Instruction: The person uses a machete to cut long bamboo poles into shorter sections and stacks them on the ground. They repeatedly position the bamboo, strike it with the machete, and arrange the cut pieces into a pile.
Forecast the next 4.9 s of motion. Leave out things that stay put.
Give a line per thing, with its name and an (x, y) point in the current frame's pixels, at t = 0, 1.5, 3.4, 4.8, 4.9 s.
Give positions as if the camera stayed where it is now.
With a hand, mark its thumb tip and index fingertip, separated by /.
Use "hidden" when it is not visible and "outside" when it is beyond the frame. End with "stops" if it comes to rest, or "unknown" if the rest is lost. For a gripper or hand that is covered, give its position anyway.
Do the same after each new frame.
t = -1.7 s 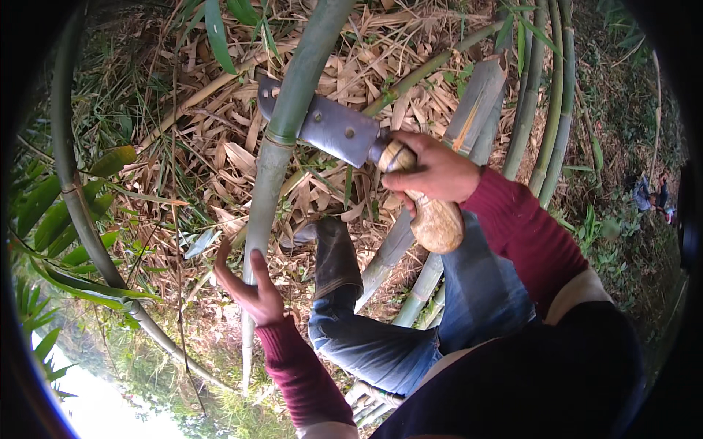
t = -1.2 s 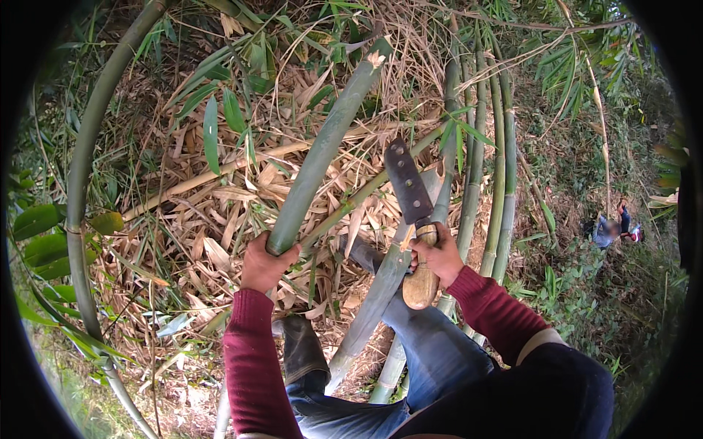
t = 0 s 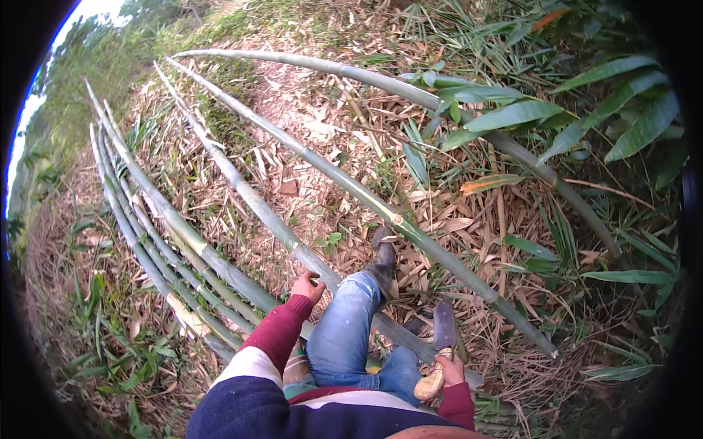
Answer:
machete with wooden handle: (444, 345) (420, 250) (355, 117) (220, 127) (219, 127)
left hand: (326, 284)/(318, 277) (324, 206)/(316, 199) (243, 317)/(242, 327) (226, 262)/(231, 282) (224, 273)/(228, 295)
right hand: (438, 356)/(442, 354) (422, 256)/(422, 258) (355, 122)/(366, 121) (219, 127)/(226, 123) (220, 129)/(227, 125)

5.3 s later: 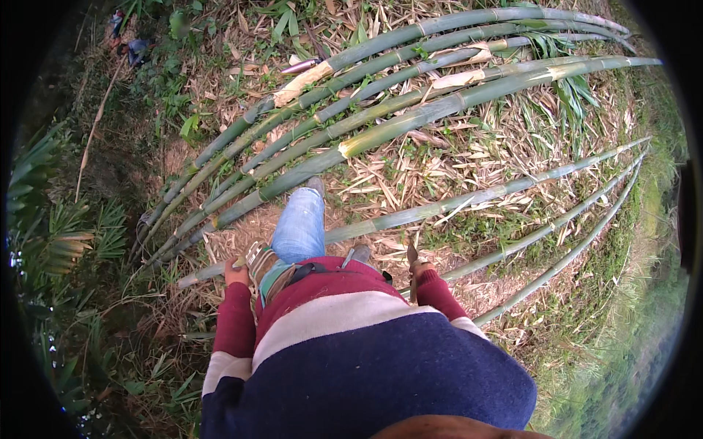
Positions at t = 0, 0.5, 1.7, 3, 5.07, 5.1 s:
machete with wooden handle: (413, 263) (430, 227) (340, 44) (329, 78) (348, 61) (348, 61)
pink metal flask with black lid: (299, 67) (299, 67) (299, 67) (299, 67) (283, 76) (281, 76)
dry pale bamboo sheath: (302, 83) (302, 83) (302, 83) (346, 74) (322, 86) (322, 86)
left hand: (250, 258)/(242, 249) (275, 178)/(271, 172) (242, 138)/(236, 132) (341, 73)/(338, 71) (289, 76)/(284, 64) (287, 76)/(280, 65)
right hand: (417, 267)/(423, 269) (435, 230)/(444, 236) (347, 61)/(350, 55) (325, 93)/(332, 104) (310, 63)/(312, 60) (310, 62)/(312, 60)

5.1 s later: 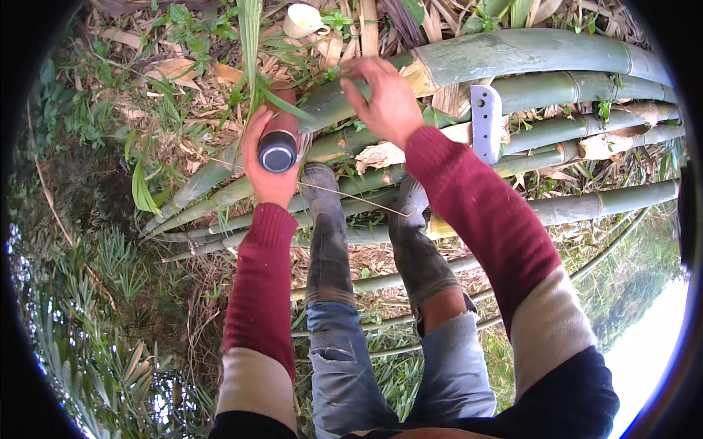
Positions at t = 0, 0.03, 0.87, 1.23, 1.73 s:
pink metal flask with black lid: (279, 130) (273, 137) (248, 319) (220, 378) (193, 394)
small white cup: (302, 20) (302, 20) (311, 65) hidden hidden
left hand: (300, 135)/(272, 110) (296, 142)/(262, 120) (266, 329)/(232, 316) (250, 394)/(202, 376) (213, 411)/(180, 394)
right hand: (356, 87)/(357, 68) (347, 72)/(349, 55) (482, 162)/(438, 110) unknown

